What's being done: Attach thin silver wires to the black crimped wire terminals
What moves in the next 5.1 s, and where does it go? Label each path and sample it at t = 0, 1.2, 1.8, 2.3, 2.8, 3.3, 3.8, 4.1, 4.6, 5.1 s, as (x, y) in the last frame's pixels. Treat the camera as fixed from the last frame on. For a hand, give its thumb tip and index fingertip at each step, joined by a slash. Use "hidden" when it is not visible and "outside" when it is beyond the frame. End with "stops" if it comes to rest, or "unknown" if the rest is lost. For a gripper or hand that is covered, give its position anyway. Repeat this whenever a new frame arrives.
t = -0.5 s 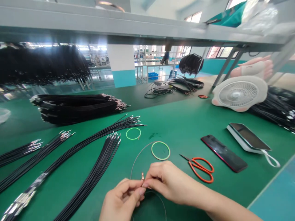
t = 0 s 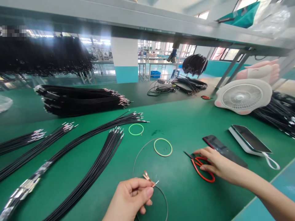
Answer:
red-handled scissors: (201, 166) (203, 166) (203, 166) (203, 166) (203, 166) (201, 169) (186, 193) (183, 194) (180, 195) (179, 194)
black cable with metal terminal: (152, 187) (153, 192) (155, 192) (156, 191) (154, 187) (155, 188) (158, 192) (158, 194) stops
thin copper-colored strip: (147, 177) (149, 180) (150, 178) (151, 179) (149, 178) (149, 179) (151, 181) stops
left hand: (157, 184)/(155, 185) (158, 187)/(144, 187) (159, 187)/(145, 190) (159, 189)/(153, 200) (157, 188)/(154, 185) (158, 187)/(157, 188) (160, 194)/(157, 191) (161, 195)/(158, 193) (162, 194)/(159, 196) (161, 192)/(159, 196)
right hand: (202, 163)/(195, 157) (154, 186)/(159, 191) (156, 186)/(159, 192) (160, 192)/(158, 193) (167, 171)/(161, 168) (198, 163)/(193, 159) (180, 210)/(180, 188) (175, 206)/(179, 187) (172, 200)/(177, 188) (170, 200)/(177, 187)

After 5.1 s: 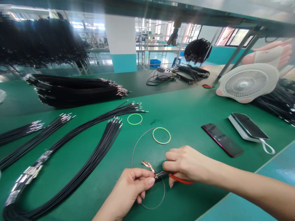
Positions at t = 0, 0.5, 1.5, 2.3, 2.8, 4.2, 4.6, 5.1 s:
red-handled scissors: (175, 177) (182, 162) (190, 154) stops
black cable with metal terminal: (155, 177) (154, 176) (150, 177) (149, 173) (148, 171) (150, 171) (150, 170) (149, 168)
thin copper-colored strip: (148, 166) (126, 164) stops
left hand: (158, 175)/(157, 178) (158, 176)/(154, 176) (153, 173)/(151, 179) (151, 169)/(148, 176) (148, 165)/(149, 175) (152, 167)/(151, 175) (149, 165)/(147, 180) (150, 165)/(150, 170)
right hand: (166, 182)/(173, 171) (183, 157)/(181, 160) (154, 173)/(154, 176) (154, 175)/(151, 171) (153, 167)/(149, 165) (154, 166)/(152, 167) (156, 166)/(151, 168) (157, 155)/(152, 155)

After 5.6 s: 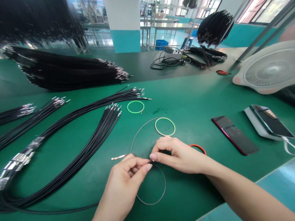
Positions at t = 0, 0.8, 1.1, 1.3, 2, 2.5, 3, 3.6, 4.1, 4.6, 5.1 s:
black cable with metal terminal: (151, 162) (149, 161) (148, 159) (148, 158) (146, 158) (153, 169) (144, 196) (144, 196) hidden hidden hidden
thin copper-colored strip: (122, 157) (122, 157) (122, 157) (122, 157) (122, 157) (122, 157) (119, 158) (113, 158) (126, 146) (123, 150) (127, 144)
left hand: (151, 163)/(152, 163) (147, 158)/(148, 168) (146, 157)/(148, 168) (147, 157)/(148, 169) (144, 155)/(145, 170) (154, 169)/(153, 181) (114, 167)/(120, 164) (112, 153)/(115, 156) (96, 130)/(98, 132) (120, 142)/(126, 149) (98, 148)/(102, 146)
right hand: (151, 157)/(154, 161) (152, 151)/(150, 159) (152, 146)/(147, 156) (151, 150)/(148, 158) (150, 160)/(147, 157) (161, 171)/(153, 167) (127, 151)/(124, 155) (116, 157)/(117, 154) (124, 147)/(128, 147) (124, 153)/(129, 146) (129, 145)/(138, 142)

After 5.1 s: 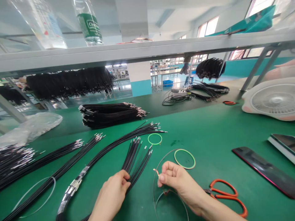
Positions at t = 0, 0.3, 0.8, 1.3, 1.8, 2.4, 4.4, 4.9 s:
thin copper-colored strip: (157, 173) (156, 184) (153, 188) (154, 178) (150, 179) (156, 174) (174, 170) (172, 177)
left hand: (125, 179)/(128, 177) (152, 181)/(154, 173) (147, 175)/(148, 183) (147, 173)/(147, 172) (149, 172)/(147, 189) (144, 175)/(146, 169) (164, 183)/(164, 176) (165, 185)/(165, 178)
right hand: (157, 174)/(164, 173) (160, 183)/(166, 183) (161, 170)/(159, 182) (156, 182)/(155, 188) (157, 185)/(151, 179) (157, 173)/(161, 181) (175, 171)/(176, 177) (171, 179)/(178, 187)

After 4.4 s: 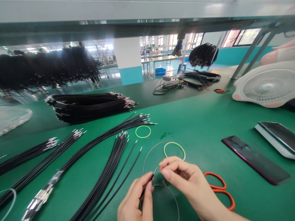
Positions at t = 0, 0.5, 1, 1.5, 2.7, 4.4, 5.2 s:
black cable with metal terminal: (150, 179) (153, 181) (156, 180) (154, 183) (155, 183) hidden (166, 195)
thin copper-colored strip: (161, 173) (158, 180) (160, 179) (157, 182) (158, 180) (163, 182) (162, 180)
left hand: (151, 183)/(152, 174) (152, 184)/(152, 177) (153, 187)/(158, 178) (154, 182)/(154, 176) (155, 184)/(156, 175) unknown
right hand: (163, 171)/(163, 176) (159, 179)/(166, 188) (158, 179)/(163, 187) (158, 180)/(164, 189) (158, 180)/(165, 189) (160, 177)/(167, 195) (162, 184)/(171, 193)

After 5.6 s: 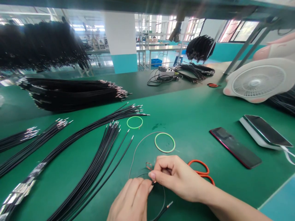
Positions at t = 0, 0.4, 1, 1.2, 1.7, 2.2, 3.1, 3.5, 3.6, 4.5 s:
red-handled scissors: (201, 171) (201, 171) (201, 171) (201, 171) (196, 177) (202, 173) stops
black cable with metal terminal: (153, 183) (152, 182) (147, 183) (149, 177) (151, 179) (145, 173) (137, 168) (138, 170) (138, 170) (151, 182)
thin copper-colored strip: (149, 167) (149, 167) (147, 165) (148, 165) (149, 167) (148, 173) (142, 170) (142, 171) (142, 171) (150, 169)
left hand: (146, 189)/(152, 188) (148, 188)/(154, 191) (149, 182)/(153, 182) (147, 181)/(154, 180) (151, 179)/(151, 182) (146, 172)/(145, 178) (141, 168)/(140, 168) (140, 168)/(140, 169) (140, 168)/(139, 169) (144, 184)/(153, 184)
right hand: (149, 173)/(159, 182) (149, 171)/(157, 183) (149, 172)/(155, 178) (149, 168)/(156, 179) (191, 168)/(189, 167) (150, 177)/(141, 164) (143, 171)/(148, 179) (143, 169)/(147, 177) (143, 169)/(146, 177) (149, 173)/(156, 183)

